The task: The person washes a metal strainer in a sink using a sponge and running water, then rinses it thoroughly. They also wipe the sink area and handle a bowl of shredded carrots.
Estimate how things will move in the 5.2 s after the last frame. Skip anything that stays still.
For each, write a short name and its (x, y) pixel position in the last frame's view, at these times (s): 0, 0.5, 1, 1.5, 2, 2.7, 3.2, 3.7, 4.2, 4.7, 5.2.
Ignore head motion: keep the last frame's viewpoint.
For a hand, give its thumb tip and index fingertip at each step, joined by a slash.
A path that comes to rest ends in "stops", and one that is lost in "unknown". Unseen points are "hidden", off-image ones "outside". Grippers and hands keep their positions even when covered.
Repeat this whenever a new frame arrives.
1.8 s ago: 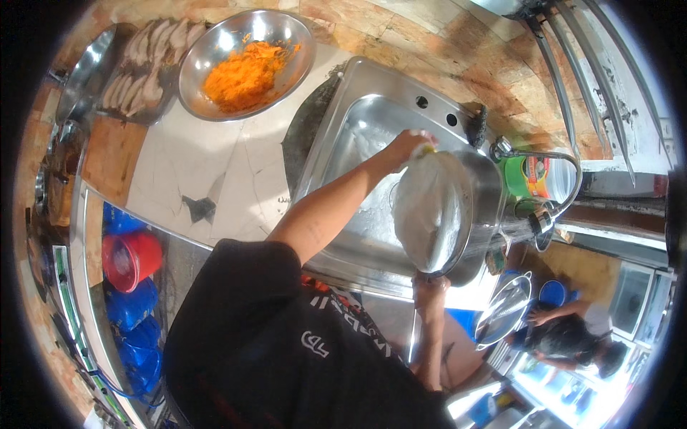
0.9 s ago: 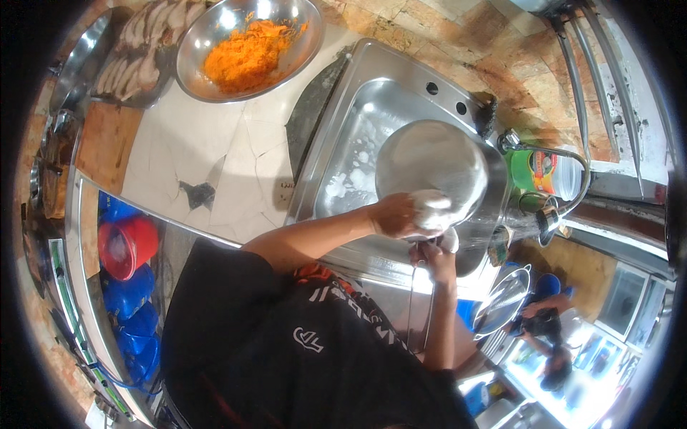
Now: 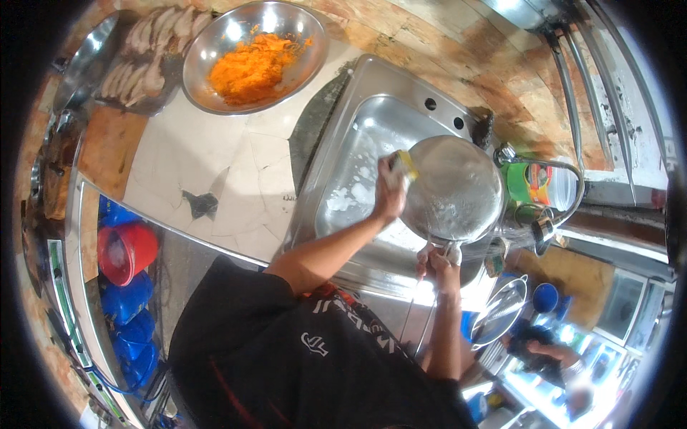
metal mesh strainer with wire handle: (451, 189) (440, 193) (450, 186) (435, 196) (422, 210) (419, 203) (410, 199) (409, 206) (398, 203) (401, 194) (520, 150)
yellow sponge: (405, 166) (428, 222) (407, 189) (395, 145) (460, 174) (380, 157) (412, 158) (378, 211) (409, 170) (417, 186) (409, 184)
left hand: (404, 168)/(399, 159) (411, 239)/(431, 236) (407, 191)/(403, 177) (408, 149)/(409, 142) (468, 184)/(470, 177) (385, 160)/(383, 153) (415, 171)/(428, 149) (376, 233)/(387, 215) (419, 187)/(420, 176) (429, 194)/(431, 173) (422, 204)/(435, 178)
right hand: (431, 248)/(426, 251) (459, 231)/(422, 236) (449, 226)/(430, 236) (423, 251)/(419, 260) (414, 260)/(411, 271) (413, 253)/(409, 265) (408, 263)/(427, 243) (405, 271)/(442, 247) (400, 266)/(405, 244) (401, 255)/(424, 242) (484, 195)/(467, 199)

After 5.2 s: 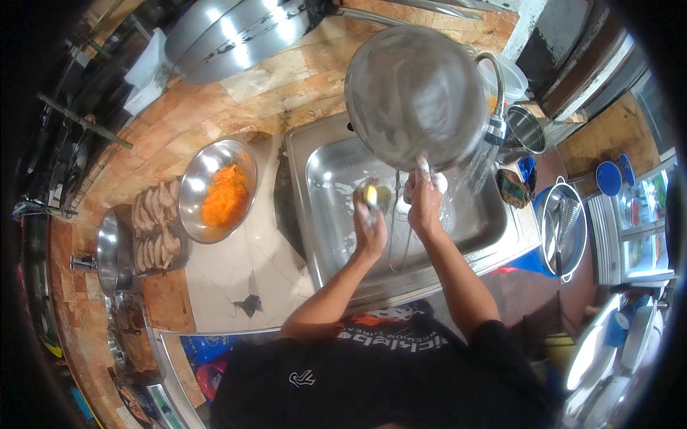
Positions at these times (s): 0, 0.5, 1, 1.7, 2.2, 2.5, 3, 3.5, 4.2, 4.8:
metal mesh strainer with wire handle: (416, 99) (514, 120) (503, 180) (458, 261) (504, 229) (484, 242) (485, 220) (500, 213) (481, 197) (437, 184)
yellow sponge: (375, 197) (375, 207) (397, 189) (403, 191) (401, 207) (346, 187) (444, 157) (515, 139) stops
left hand: (384, 205)/(375, 179) (384, 204)/(379, 200) (400, 172)/(411, 178) (416, 191)/(419, 193) (406, 210)/(395, 202) (353, 186)/(349, 171) (518, 130)/(520, 127) (435, 182)/(429, 172) (429, 181)/(437, 186) (399, 179)/(391, 167)
right hand: (423, 157)/(416, 172) (462, 165)/(449, 147) (433, 183)/(423, 162) (470, 219)/(466, 200) (461, 240)/(476, 223) (447, 258)/(452, 246) (471, 242)/(463, 238) (493, 228)/(487, 223) (455, 229)/(453, 222) (465, 201)/(477, 187)

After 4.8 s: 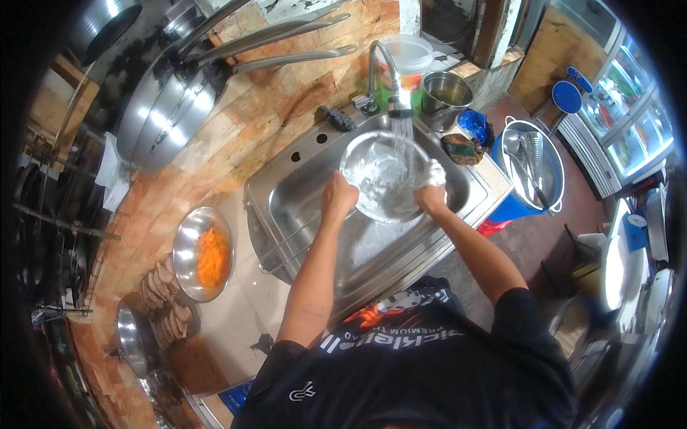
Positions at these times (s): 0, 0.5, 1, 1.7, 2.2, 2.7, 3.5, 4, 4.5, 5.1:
metal mesh strainer with wire handle: (386, 177) (382, 190) (400, 192) (394, 185) (400, 175) (398, 177) (400, 195) (368, 174) (376, 157) (379, 156)
chrome flexible faucet spray head: (399, 106) (399, 106) (399, 106) (399, 106) (399, 106) (399, 106) (393, 107) (352, 120) (353, 119) (359, 118)
left hand: (348, 187)/(339, 179) (350, 205)/(335, 190) (370, 215)/(375, 182) (414, 178)/(401, 163) (376, 223)/(356, 205) (377, 221)/(369, 200) (372, 244)/(368, 217) (332, 210)/(335, 197) (343, 188)/(344, 178) (346, 190)/(346, 173)
right hand: (420, 181)/(426, 163) (399, 175)/(394, 181) (418, 166)/(405, 168) (432, 166)/(412, 167) (435, 163)/(420, 162) (400, 190)/(392, 170) (385, 101)/(382, 98) (345, 123)/(350, 117) (346, 128)/(349, 119) (351, 131)/(352, 119)

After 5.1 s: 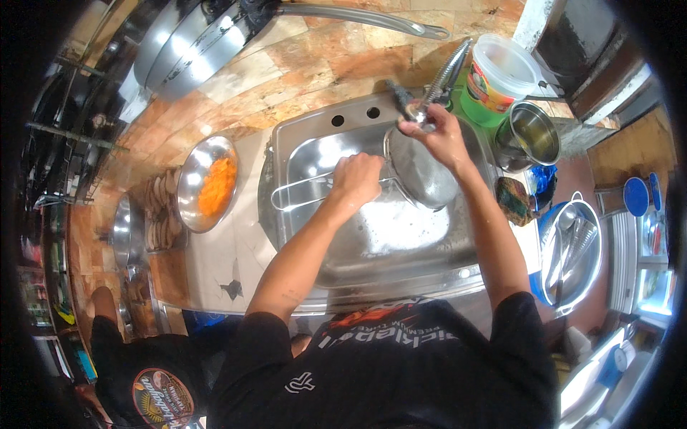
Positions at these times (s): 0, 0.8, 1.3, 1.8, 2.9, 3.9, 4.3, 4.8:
metal mesh strainer with wire handle: (423, 164) (413, 182) (407, 168) (388, 174) (388, 202) (403, 181) (396, 169) (407, 194)
chrome flexible faucet spray head: (418, 116) (425, 123) (444, 134) (452, 131) (446, 131) stops
left hand: (370, 184)/(379, 165) (338, 208)/(361, 183) (334, 209)/(351, 178) (320, 216)/(333, 187) (320, 245)/(333, 214) (344, 242)/(349, 213) (354, 235)/(354, 207) (367, 248)/(361, 225)
right hand: (402, 125)/(411, 110) (419, 131)/(426, 119) (440, 142)/(446, 132) (445, 140)/(453, 122) (434, 188)/(430, 189) (452, 173)/(442, 166) (386, 200)/(389, 189) (444, 188)/(427, 183)

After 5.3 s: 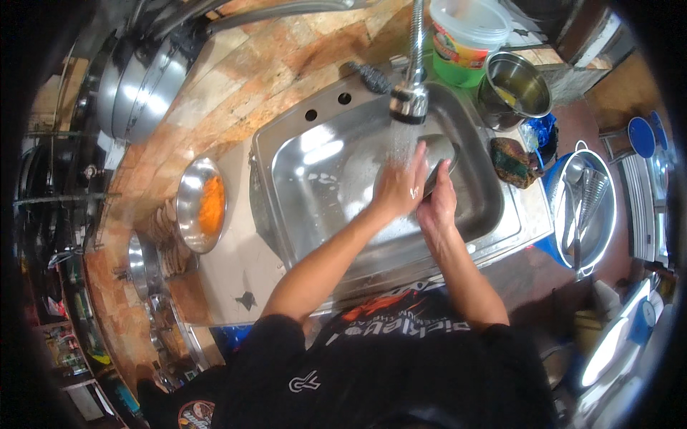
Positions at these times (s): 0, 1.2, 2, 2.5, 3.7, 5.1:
metal mesh strainer with wire handle: (408, 172) (398, 160) (373, 189) (363, 196) (409, 185) (425, 187)
left hand: (426, 165)/(424, 147) (385, 164)/(361, 137) (346, 136)/(347, 143) (360, 147)/(353, 147) (431, 139)/(429, 138) (372, 156)/(372, 158)
right hand: (448, 163)/(428, 158) (450, 160)/(419, 152) (427, 155)/(415, 161) (395, 148)/(393, 147) (467, 156)/(454, 155) (488, 179)/(471, 172)

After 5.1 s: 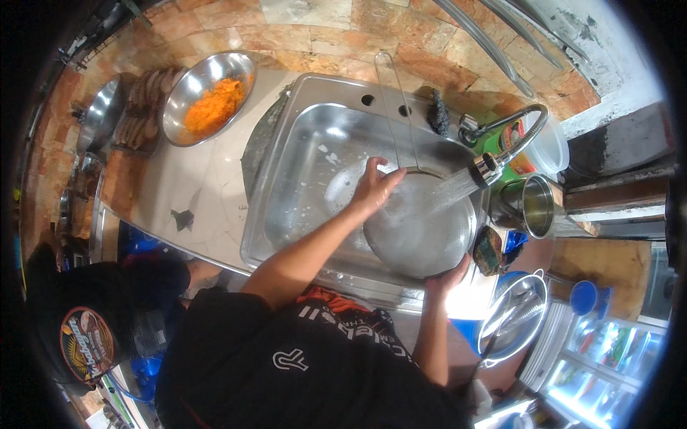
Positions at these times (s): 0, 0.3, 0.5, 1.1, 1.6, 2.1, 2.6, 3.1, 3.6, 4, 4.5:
metal mesh strainer with wire handle: (420, 225) (419, 215) (418, 207) (412, 224) (439, 229) (436, 227) (429, 190) (386, 184) (372, 186) (360, 198) (387, 215)
left hand: (402, 174)/(395, 174) (406, 174)/(395, 194) (395, 176)/(393, 195) (393, 184)/(387, 200) (396, 207)/(408, 212) (405, 199)/(419, 202) (388, 181)/(403, 178) (344, 174)/(358, 173) (320, 173)/(338, 173) (304, 173)/(324, 174) (339, 184)/(347, 192)
right hand: (468, 252)/(457, 238) (472, 221)/(465, 213) (413, 197)/(437, 179) (459, 203)/(452, 204) (474, 188)/(475, 186) (470, 189)/(463, 194) (478, 200)/(468, 198) (431, 203)/(417, 193) (428, 184)/(413, 181) (420, 184)/(406, 181) (441, 194)/(428, 195)

